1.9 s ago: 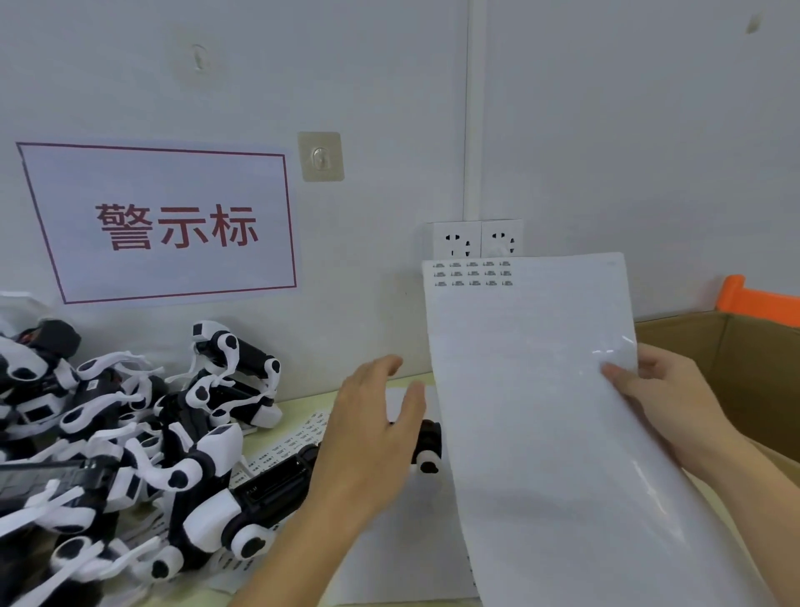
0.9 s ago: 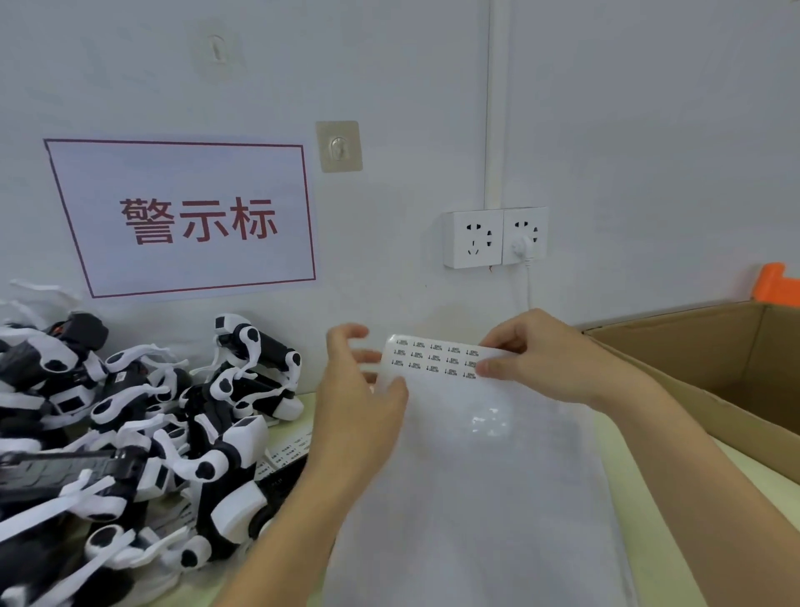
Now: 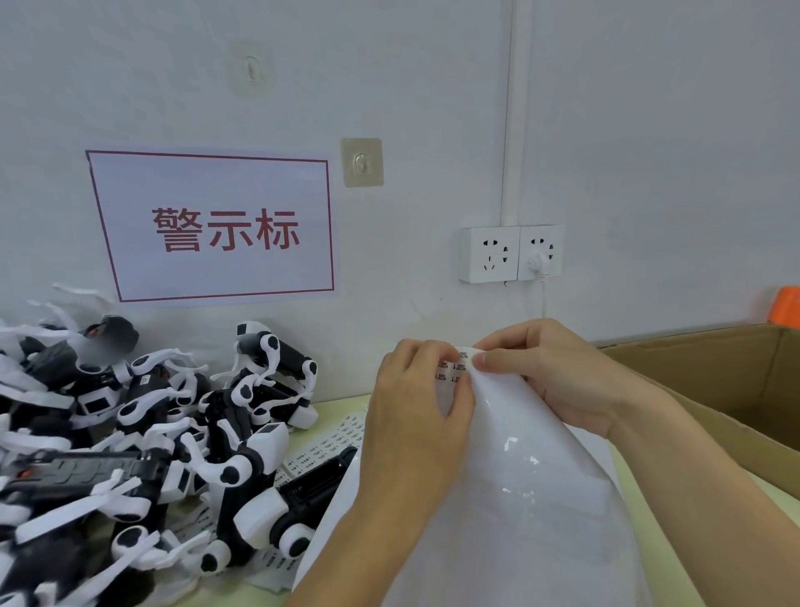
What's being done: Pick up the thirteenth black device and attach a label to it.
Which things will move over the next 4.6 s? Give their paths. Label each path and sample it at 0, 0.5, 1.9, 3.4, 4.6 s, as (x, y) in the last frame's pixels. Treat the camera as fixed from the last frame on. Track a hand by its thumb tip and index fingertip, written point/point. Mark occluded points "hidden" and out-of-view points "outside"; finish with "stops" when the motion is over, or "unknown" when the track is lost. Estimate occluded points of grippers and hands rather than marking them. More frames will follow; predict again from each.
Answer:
white label backing sheet: (506, 494) (507, 492) (508, 496) (610, 531) (610, 531)
small white printed label: hidden hidden (449, 383) (426, 366) (453, 386)
left hand: (463, 369)/(464, 358) (454, 360)/(461, 370) (446, 369)/(459, 384) (415, 358)/(424, 358) (439, 370)/(397, 399)
right hand: (472, 367)/(464, 373) (463, 370)/(452, 381) (467, 379)/(457, 382) (472, 370)/(467, 401) (454, 402)/(455, 404)

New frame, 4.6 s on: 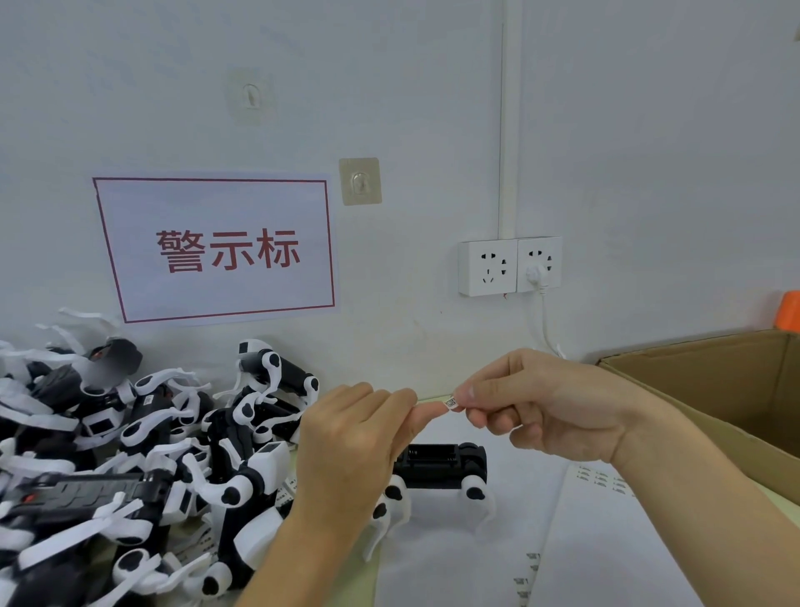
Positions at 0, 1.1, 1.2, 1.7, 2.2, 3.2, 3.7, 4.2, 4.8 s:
black and white robot dog toy: (430, 467) (435, 422) (429, 411) (412, 400) (429, 409) stops
small white printed label: (450, 403) (481, 332) (475, 329) (460, 366) (448, 380) (445, 387) (442, 386) hidden hidden
left hand: (435, 387)/(396, 416) (466, 436)/(434, 419) (461, 417)/(426, 408) (439, 390)/(412, 332) (464, 410)/(443, 338) (456, 392)/(442, 337) (446, 386)/(443, 340) stops
right hand: (450, 419)/(452, 421) (484, 332)/(480, 338) (479, 329)/(475, 338) (459, 359)/(464, 369) (449, 368)/(452, 385) (447, 369)/(447, 387) (445, 369)/(441, 388) (440, 358)/(436, 374) (439, 357)/(430, 373)

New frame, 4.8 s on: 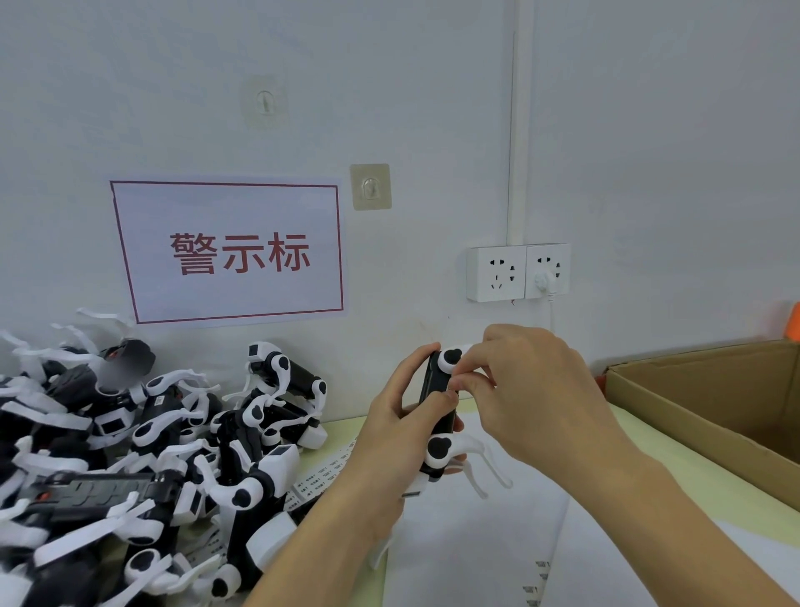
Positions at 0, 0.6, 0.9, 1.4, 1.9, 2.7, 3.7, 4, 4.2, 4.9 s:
black and white robot dog toy: (438, 413) (437, 412) (436, 410) (437, 412) (424, 400) (415, 397) (414, 397) (413, 395) (417, 403) (457, 416)
small white printed label: hidden hidden hidden hidden (432, 373) (423, 370) (422, 370) (421, 368) (431, 378) (472, 394)
left hand: (457, 392)/(452, 343) (453, 393)/(452, 342) (454, 391)/(452, 342) (452, 391)/(453, 344) (442, 387)/(440, 336) (443, 404)/(431, 335) (437, 406)/(429, 333) (435, 404)/(425, 333) (444, 401)/(423, 334) (471, 440)/(469, 396)
right hand: (451, 362)/(441, 378) (450, 361)/(439, 374) (449, 359)/(436, 373) (443, 362)/(441, 375) (486, 390)/(420, 367) (484, 405)/(403, 378) (481, 401)/(405, 382) (480, 401)/(404, 370) (481, 392)/(426, 389) (464, 412)/(458, 380)

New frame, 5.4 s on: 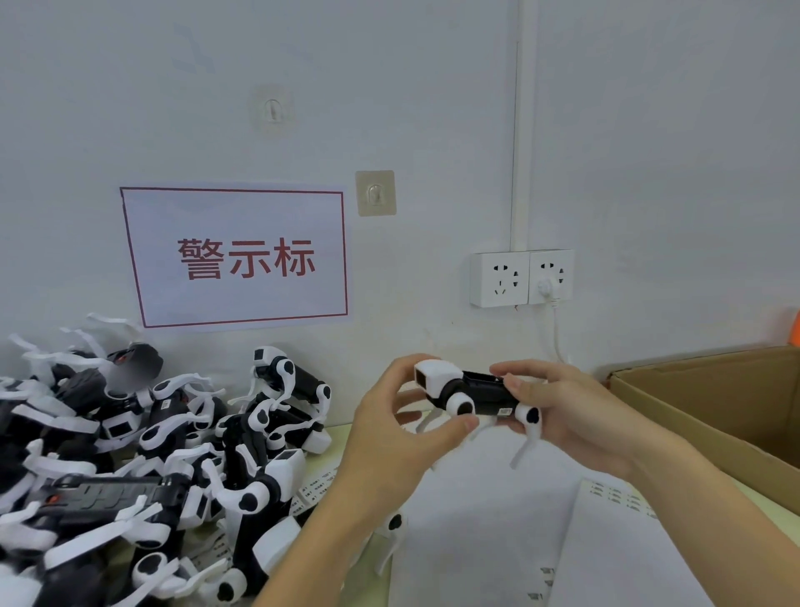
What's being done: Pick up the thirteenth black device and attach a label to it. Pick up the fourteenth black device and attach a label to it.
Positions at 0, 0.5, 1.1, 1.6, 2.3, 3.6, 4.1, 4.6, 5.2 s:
black and white robot dog toy: (478, 393) (448, 383) (449, 383) (445, 390) (491, 416) hidden hidden hidden hidden
black and white robot dog toy: (296, 527) (296, 527) (296, 527) (296, 527) (296, 527) (296, 527) hidden hidden (476, 432)
small white printed label: (505, 411) (471, 388) (473, 380) (465, 389) (513, 409) hidden hidden hidden hidden
left hand: (471, 419)/(445, 366) (415, 373)/(408, 341) (416, 383)/(413, 366) (399, 378)/(408, 375) (444, 394)/(436, 366) (526, 554)/(514, 550) unknown
right hand: (499, 381)/(486, 375) (498, 376)/(463, 383) (500, 368)/(475, 366) (495, 380)/(476, 381) (528, 399)/(505, 404) (526, 418)/(508, 426) unknown

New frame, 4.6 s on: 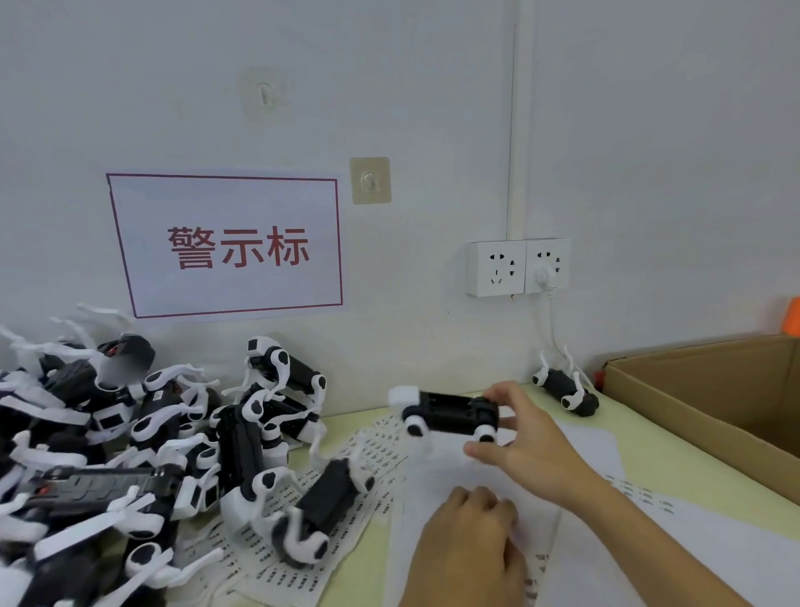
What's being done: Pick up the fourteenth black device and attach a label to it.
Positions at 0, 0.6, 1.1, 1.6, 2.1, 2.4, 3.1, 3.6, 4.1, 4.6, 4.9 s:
white label backing sheet: (662, 554) (662, 554) outside outside (590, 596) outside outside outside outside stops

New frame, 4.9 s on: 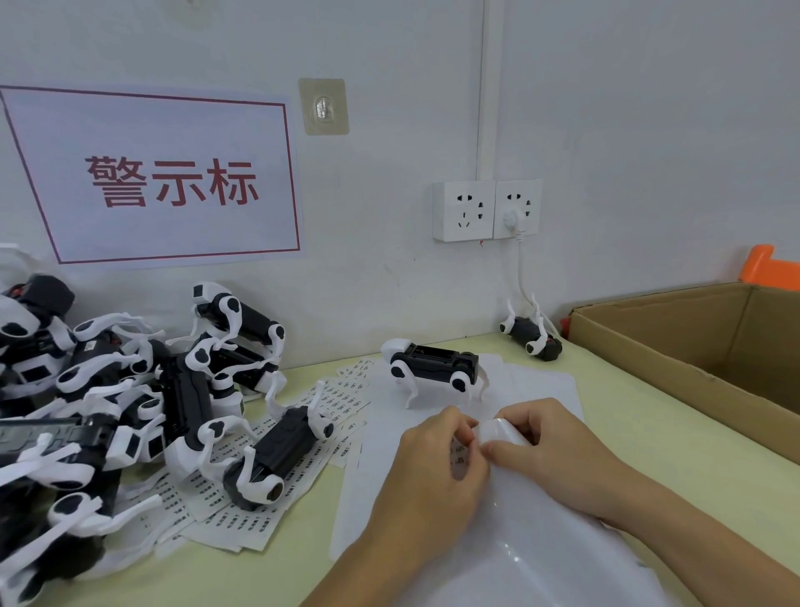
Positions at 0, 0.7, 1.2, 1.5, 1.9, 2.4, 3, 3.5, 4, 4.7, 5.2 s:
black and white robot dog toy: (432, 364) (432, 364) (432, 364) (432, 364) (432, 364) (432, 364) (429, 357) (423, 368) (439, 418) (466, 434) (466, 440)
white label backing sheet: (525, 536) (510, 517) stops
small white printed label: hidden (460, 415) (470, 422) (473, 425) (499, 389) (500, 414) (496, 418) (495, 430) (524, 400) (495, 408) (491, 416)
left hand: (483, 444)/(476, 453) (454, 407)/(447, 423) (462, 410)/(444, 418) (464, 414)/(445, 420) (438, 413)/(446, 415) (424, 381)/(441, 350) (433, 365)/(428, 348) (433, 351)/(434, 342) (467, 413)/(458, 353) (489, 435)/(499, 369) (494, 432)/(505, 373)
right hand: (479, 442)/(503, 464) (479, 424)/(467, 468) (472, 431)/(473, 452) (470, 435)/(480, 448) (509, 390)/(505, 406) (523, 410)/(505, 424) (523, 412)/(505, 430) (518, 413)/(509, 442) (534, 387)/(538, 413) (498, 407)/(503, 416) (493, 415)/(500, 425)

